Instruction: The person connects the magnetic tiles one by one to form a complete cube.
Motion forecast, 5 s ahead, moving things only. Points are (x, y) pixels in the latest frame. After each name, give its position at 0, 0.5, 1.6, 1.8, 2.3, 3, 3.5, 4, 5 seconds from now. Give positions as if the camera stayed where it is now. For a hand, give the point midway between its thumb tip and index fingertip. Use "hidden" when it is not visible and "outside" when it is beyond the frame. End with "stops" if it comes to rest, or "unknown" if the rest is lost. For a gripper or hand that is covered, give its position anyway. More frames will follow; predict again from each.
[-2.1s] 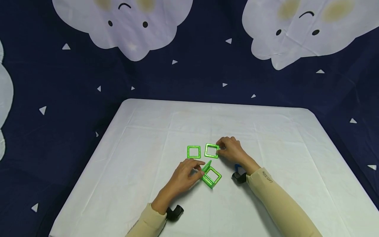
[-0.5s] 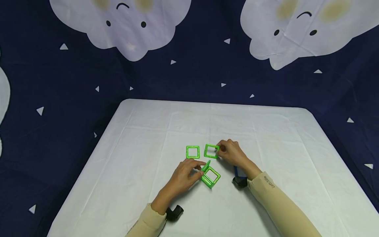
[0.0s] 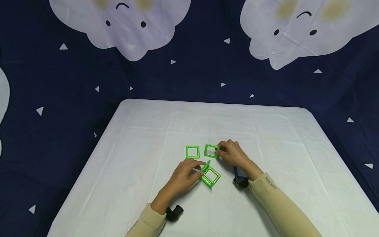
green square magnetic tile: (212, 151) (216, 151) (220, 160) (219, 162) stops
right hand: (217, 152) (221, 151) (225, 162) (224, 164) (222, 167) (221, 168) (221, 169) (223, 167) (224, 161)

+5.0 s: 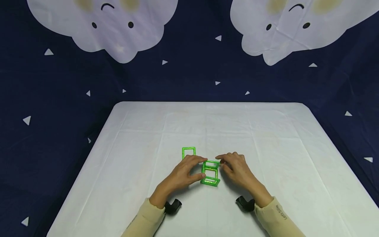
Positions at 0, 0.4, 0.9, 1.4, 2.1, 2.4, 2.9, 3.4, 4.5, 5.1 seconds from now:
right hand: (219, 162) (219, 158) (211, 147) (201, 145) (190, 149) (190, 151) (190, 151) (192, 149) (196, 150) (197, 155)

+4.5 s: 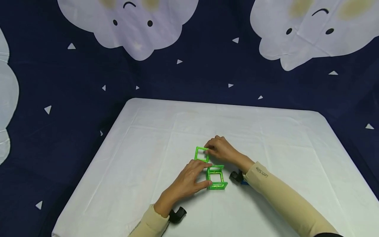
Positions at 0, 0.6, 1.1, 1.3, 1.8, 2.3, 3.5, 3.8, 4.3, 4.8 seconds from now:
green square magnetic tile: (202, 155) (202, 158) (216, 150) (223, 152) (233, 162) (234, 170) (231, 175) (229, 177) (226, 179) (226, 179)
right hand: (205, 151) (206, 156) (219, 151) (226, 153) (237, 164) (238, 172) (234, 178) (232, 182) (229, 183) (234, 180)

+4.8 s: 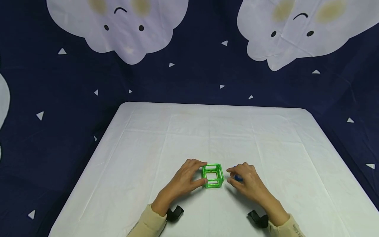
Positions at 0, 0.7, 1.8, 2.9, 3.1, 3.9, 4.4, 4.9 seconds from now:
blue square magnetic tile: (240, 175) (242, 173) (243, 174) (238, 164) (233, 163) (221, 164) (215, 167) (213, 169)
right hand: (228, 177) (245, 172) (246, 174) (241, 167) (237, 165) (226, 167) (220, 170) (217, 172)

